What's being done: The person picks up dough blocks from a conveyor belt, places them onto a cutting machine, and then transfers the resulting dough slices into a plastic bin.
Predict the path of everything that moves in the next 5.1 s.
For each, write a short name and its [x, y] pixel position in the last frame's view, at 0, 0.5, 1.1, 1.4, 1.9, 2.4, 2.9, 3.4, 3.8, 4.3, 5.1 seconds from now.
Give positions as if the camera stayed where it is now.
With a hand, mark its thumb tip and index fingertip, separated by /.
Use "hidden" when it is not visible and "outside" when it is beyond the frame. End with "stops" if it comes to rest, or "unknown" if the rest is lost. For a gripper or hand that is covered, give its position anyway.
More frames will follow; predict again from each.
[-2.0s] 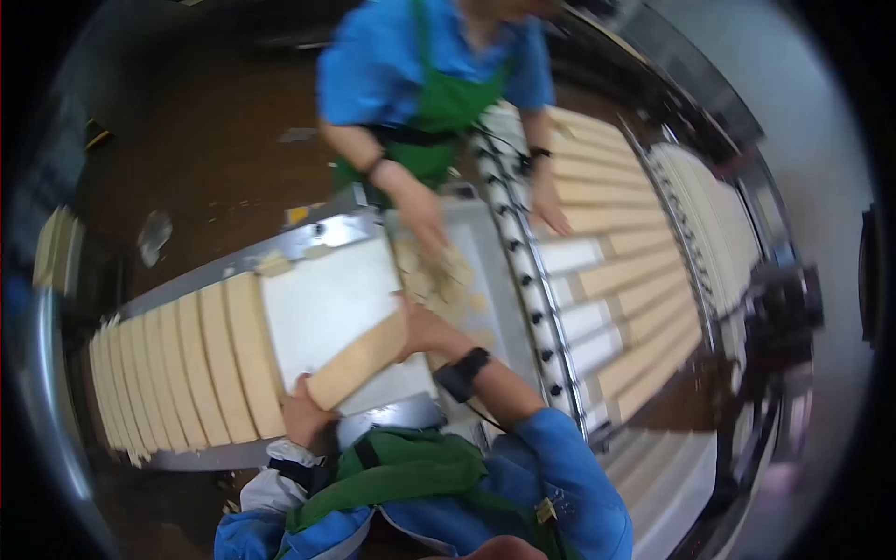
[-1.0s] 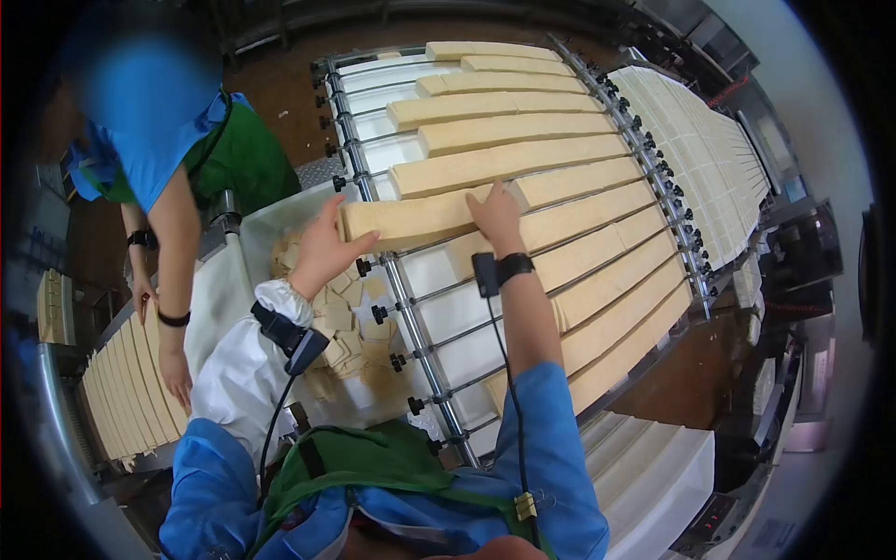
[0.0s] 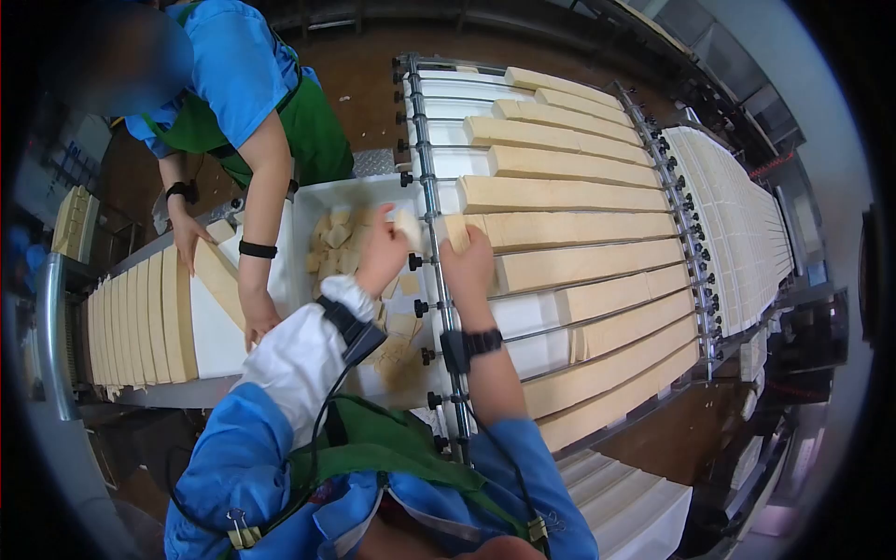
long sliced dough block: [178, 315] [178, 315] [178, 315] [193, 306] [206, 321] [232, 314] [256, 334] [452, 328] [496, 319] [493, 318] [568, 264]
thin dough end slices: hidden hidden hidden hidden hidden hidden hidden hidden hidden [431, 323] [327, 335]
left hand: [400, 233]/[394, 206] [315, 334]/[307, 310] [237, 363]/[225, 349] [207, 381]/[187, 368] [193, 375]/[181, 356] [197, 370]/[185, 339] [226, 365]/[214, 335] [388, 370]/[385, 319] [464, 340]/[453, 300] [434, 328]/[437, 304] [323, 332]/[324, 319]
right hand: [447, 243]/[469, 227] [475, 275]/[510, 257] [359, 278]/[378, 240] [214, 311]/[212, 278] [171, 274]/[173, 252] [216, 261]/[234, 233] [288, 327]/[284, 299] [512, 340]/[516, 293] [523, 331]/[538, 314] [453, 336]/[482, 320] [480, 275]/[516, 249]

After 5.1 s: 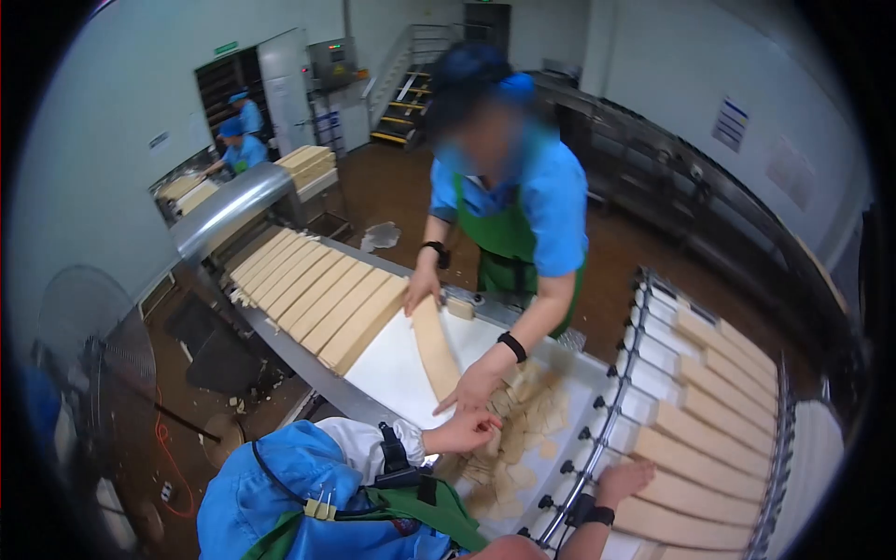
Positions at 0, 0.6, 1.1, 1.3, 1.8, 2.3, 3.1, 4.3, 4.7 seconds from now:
long sliced dough block: [364, 322] [364, 322] [373, 338] [372, 338] [401, 352] [416, 387] [574, 539] [608, 547] [614, 552]
thin dough end slices: hidden hidden hidden hidden hidden hidden [533, 517] [558, 498] hidden
left hand: [492, 434]/[497, 427] [359, 386]/[350, 368] [332, 366]/[332, 348] [332, 363]/[336, 347] [349, 368]/[356, 341] [371, 380]/[382, 355] [534, 532]/[550, 513] [552, 490]/[570, 468] [411, 387]/[409, 366]
right hand: [614, 470]/[651, 463] [496, 372]/[513, 349] [380, 297]/[396, 282] [378, 293]/[395, 279] [427, 314]/[456, 312] [443, 405]/[459, 382] [635, 538]/[643, 542] [574, 536]/[610, 529] [531, 468]/[554, 455]

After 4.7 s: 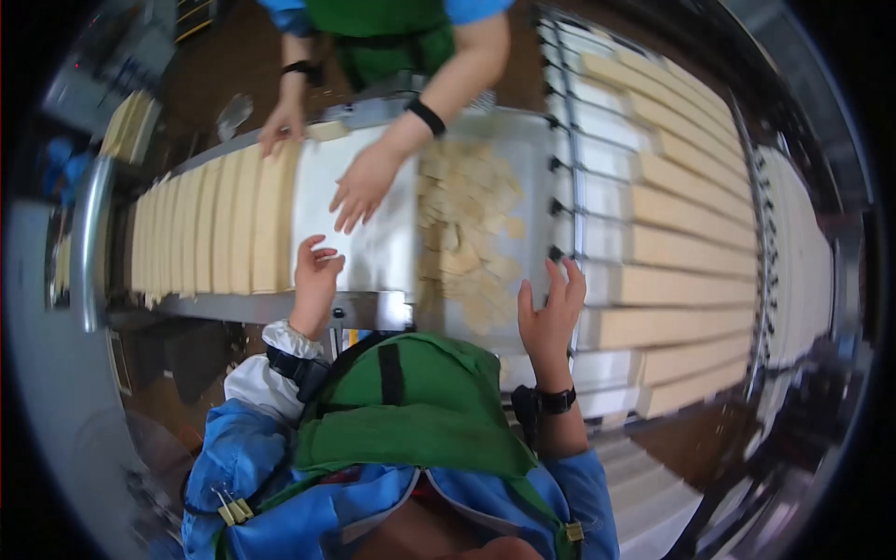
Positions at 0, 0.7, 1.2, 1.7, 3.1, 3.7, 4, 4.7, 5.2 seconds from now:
long sliced dough block: [248, 221] [270, 220] [271, 225] [319, 231] [586, 432] [619, 430] [632, 424] stops
thin dough end slices: hidden hidden hidden hidden hidden [551, 422] [547, 416] [515, 340] [453, 264]
short stack of dough slices: hidden hidden hidden hidden hidden [573, 425] [576, 424] [604, 356] [572, 306]
left hand: [342, 259]/[325, 235] [257, 289]/[240, 269] [252, 282]/[243, 266] [273, 285]/[265, 247] [547, 470]/[556, 433] [558, 438]/[563, 401] [558, 430]/[559, 395] [488, 363]/[494, 314] [405, 281]/[405, 245]
right hand: [531, 285]/[551, 261] [236, 200]/[238, 171] [245, 177]/[252, 152] [334, 179]/[363, 158] [619, 428]/[629, 394] [582, 440]/[592, 435] [567, 438]/[593, 421] [588, 387]/[646, 341] [564, 317]/[594, 294]

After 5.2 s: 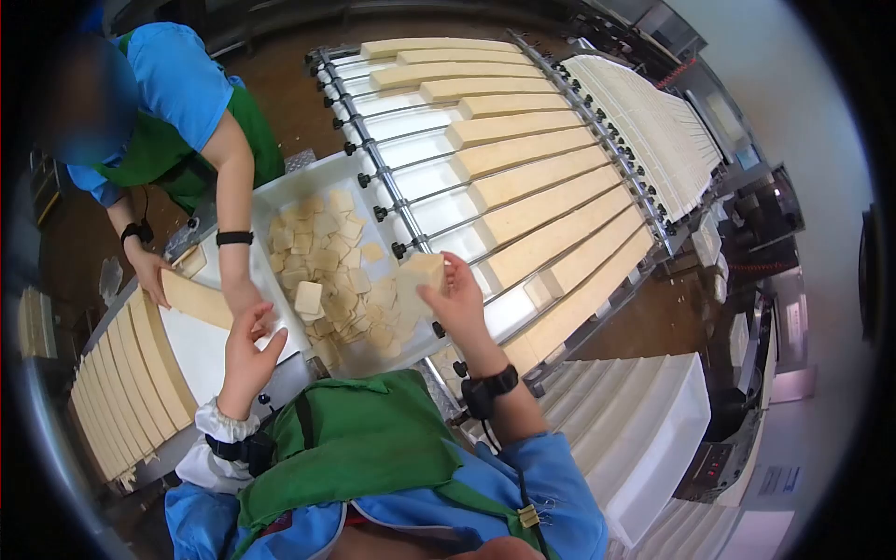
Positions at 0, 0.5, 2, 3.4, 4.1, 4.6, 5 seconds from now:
long sliced dough block: [161, 357] [161, 357] [188, 348] [251, 326] [481, 341] [496, 326] [510, 321]
short stack of dough slices: [423, 276] [469, 235] hidden hidden hidden hidden hidden
left hand: [281, 331]/[268, 304] [282, 334]/[272, 307] [204, 409]/[178, 401] [224, 368]/[205, 345] [450, 391]/[444, 352] [472, 374]/[465, 331] [481, 340]/[465, 314]
right hand: [419, 287]/[437, 256] [453, 248]/[478, 222] [150, 318]/[143, 288] [277, 299]/[260, 273] [525, 310]/[526, 280] [531, 275]/[557, 276] [504, 331]/[514, 324]

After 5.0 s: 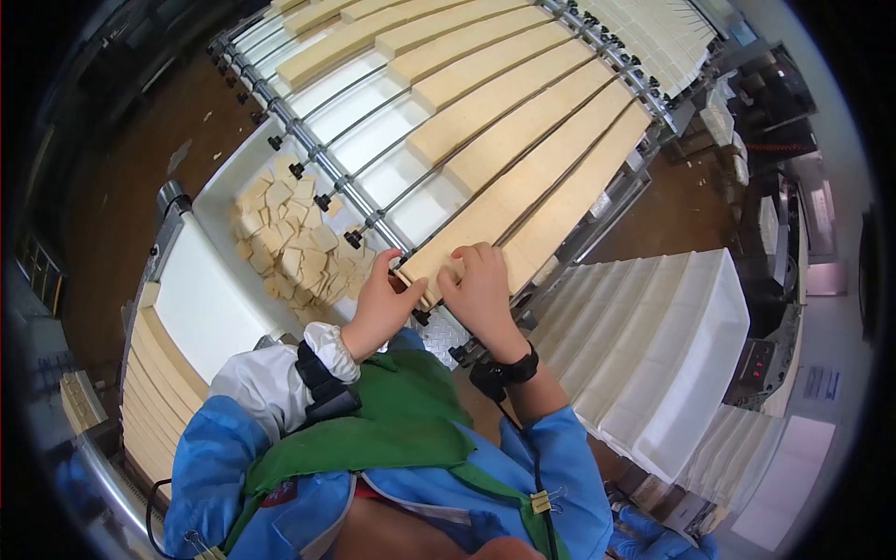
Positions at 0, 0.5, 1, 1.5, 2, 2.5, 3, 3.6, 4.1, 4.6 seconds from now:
long sliced dough block: [455, 252] [471, 227] [471, 227] hidden hidden hidden hidden hidden hidden hidden
long sliced dough block: [168, 361] [168, 361] [168, 361] [168, 361] [193, 352] [187, 346] [210, 314] [258, 208] [325, 106] [325, 102]
thin dough end slices: [414, 284] [398, 294] [278, 273] hidden hidden hidden hidden hidden hidden hidden
short stack of dough slices: [433, 270] [428, 268] [444, 183] hidden hidden hidden hidden hidden hidden hidden
thin dough end slices: hidden hidden hidden hidden hidden hidden hidden hidden [262, 124] [270, 149]
left hand: [423, 284]/[401, 255] [398, 300]/[397, 256] [295, 284]/[271, 254] [217, 382]/[204, 374] [218, 412]/[207, 402] [205, 404]/[198, 387] [221, 380]/[195, 362] [233, 272]/[205, 245] [285, 122]/[262, 111] [273, 147]/[263, 135]
right hand: [448, 268]/[460, 256] [419, 286]/[443, 234] [436, 211]/[447, 168] [343, 192]/[346, 141] [148, 344]/[135, 322] [148, 328]/[140, 310] [197, 288]/[180, 247] [305, 164]/[282, 132] [376, 83]/[375, 56] [284, 131]/[302, 102]

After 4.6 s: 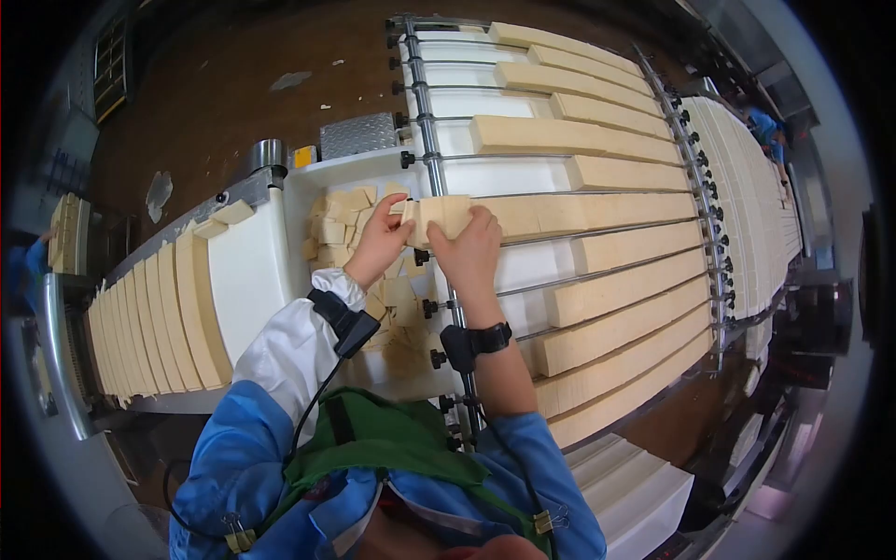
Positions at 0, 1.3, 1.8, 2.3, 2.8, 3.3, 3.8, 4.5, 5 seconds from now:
long sliced dough block: [490, 218] [524, 263] [524, 263] [524, 263] [524, 263] hidden hidden hidden hidden
long sliced dough block: [200, 312] [200, 312] [228, 313] [243, 304] [284, 283] [475, 172] [516, 168] [497, 177] [497, 177]
long sliced dough block: [175, 319] [175, 319] [175, 319] [175, 319] [175, 319] [175, 319] [175, 319] [175, 319] [234, 313]
left hand: [412, 223]/[407, 196] [254, 383]/[230, 363] [220, 387]/[211, 360] [236, 374]/[212, 337] [258, 333]/[236, 304] [418, 195]/[410, 145] [456, 169]/[451, 142] [242, 371]/[222, 347] [223, 381]/[214, 360]
right hand: [437, 224]/[471, 204] [369, 288]/[384, 247] [188, 273]/[187, 241] [216, 251]/[230, 214] [315, 254]/[299, 227] [529, 174]/[535, 150] [460, 175]/[479, 146] [216, 267]/[210, 236] [178, 262]/[181, 240]

